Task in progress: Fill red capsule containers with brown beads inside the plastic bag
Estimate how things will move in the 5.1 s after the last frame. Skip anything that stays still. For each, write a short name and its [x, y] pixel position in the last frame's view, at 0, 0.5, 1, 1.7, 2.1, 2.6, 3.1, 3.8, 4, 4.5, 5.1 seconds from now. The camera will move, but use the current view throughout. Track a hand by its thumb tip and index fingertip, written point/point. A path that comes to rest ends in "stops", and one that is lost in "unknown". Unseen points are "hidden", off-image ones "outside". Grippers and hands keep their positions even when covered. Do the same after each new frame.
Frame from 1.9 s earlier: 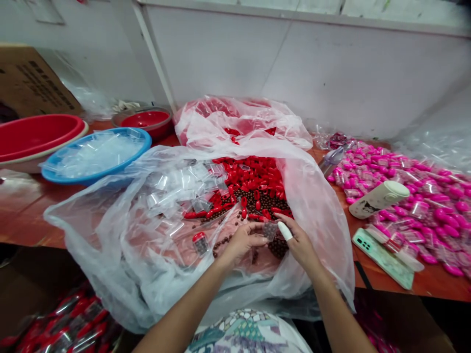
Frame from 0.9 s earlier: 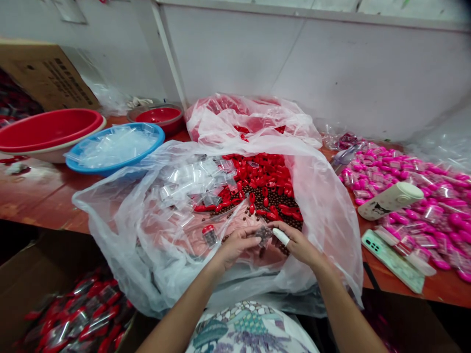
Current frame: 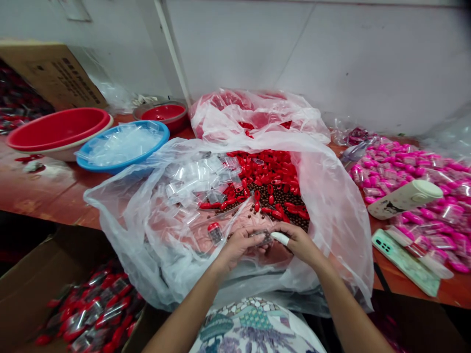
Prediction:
clear capsule container: [268, 238] [258, 236] [259, 238] [266, 239] [266, 239] [263, 242] [259, 243] [257, 242] [261, 241] [258, 238] [260, 254]
red capsule cap: hidden hidden [274, 213] [269, 226] [277, 228] [266, 230] [258, 232] [257, 234] [262, 232] [259, 227] [260, 241]
left hand: [265, 236]/[269, 233] [262, 237]/[262, 229] [262, 237]/[265, 229] [265, 244]/[266, 233] [275, 244]/[275, 232] [268, 246]/[272, 237] [264, 246]/[266, 246] [263, 247]/[267, 246] [264, 247]/[270, 238] [270, 240]/[269, 240] [252, 226]/[266, 226]
right hand: [275, 234]/[269, 234] [280, 212]/[276, 202] [271, 222]/[267, 215] [269, 234]/[264, 223] [278, 236]/[273, 225] [271, 242]/[268, 227] [274, 249]/[264, 231] [286, 257]/[266, 236] [280, 246]/[268, 233] [269, 248]/[268, 225] [261, 261]/[261, 238]

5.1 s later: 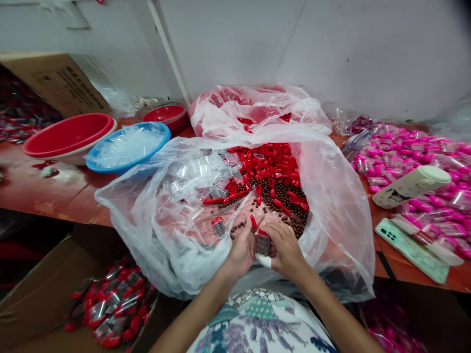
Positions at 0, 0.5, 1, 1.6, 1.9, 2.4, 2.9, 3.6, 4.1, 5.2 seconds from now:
clear capsule container: [263, 245] [259, 247] [251, 245] [206, 220] stops
red capsule cap: [263, 233] [258, 237] [246, 234] [210, 208] stops
clear capsule container: hidden hidden hidden [216, 184] [224, 183] [267, 201] [261, 200] hidden hidden hidden
left hand: [253, 218]/[266, 218] [257, 226]/[270, 236] unknown
right hand: [263, 251]/[262, 229] [264, 253]/[261, 227] [258, 256]/[252, 228] [266, 239]/[255, 232] [268, 238]/[257, 232] [285, 219]/[276, 202] [277, 233]/[274, 231] [297, 252]/[278, 249] [307, 243]/[288, 237] [294, 267]/[272, 268]

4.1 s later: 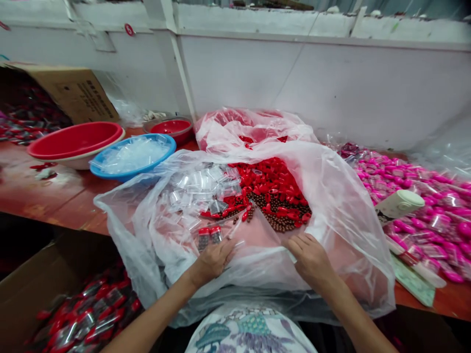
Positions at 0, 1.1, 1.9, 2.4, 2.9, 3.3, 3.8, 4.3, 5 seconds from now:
clear capsule container: hidden hidden [257, 232] [259, 227] [261, 221] [267, 217] [268, 216] [263, 224] [241, 225]
large translucent plastic bag: [241, 224] [233, 217] stops
left hand: [232, 254]/[240, 241] [268, 239]/[268, 242] [261, 227]/[261, 225] unknown
right hand: [301, 257]/[284, 251] [289, 282]/[268, 283] [267, 237]/[260, 227] [283, 241]/[276, 235] [287, 234]/[279, 227] [280, 245]/[269, 241] [291, 220]/[284, 207] [275, 224]/[268, 214] [253, 212]/[252, 206]

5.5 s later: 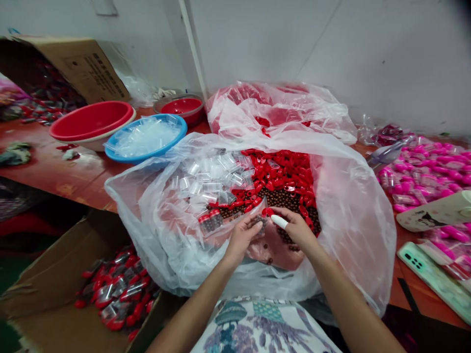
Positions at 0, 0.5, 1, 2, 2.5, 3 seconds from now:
clear capsule container: [258, 222] [270, 237] [272, 254] [275, 261] [266, 256] [253, 249]
red capsule cap: [268, 212] [275, 231] [273, 242] [275, 246] [267, 243] [253, 236]
left hand: [262, 224]/[261, 213] [275, 240]/[275, 227] [271, 231]/[278, 234] unknown
right hand: [274, 218]/[268, 208] [271, 252]/[275, 223] [270, 262]/[270, 237] [283, 269]/[276, 239] [269, 263]/[267, 237] [262, 256]/[260, 230]

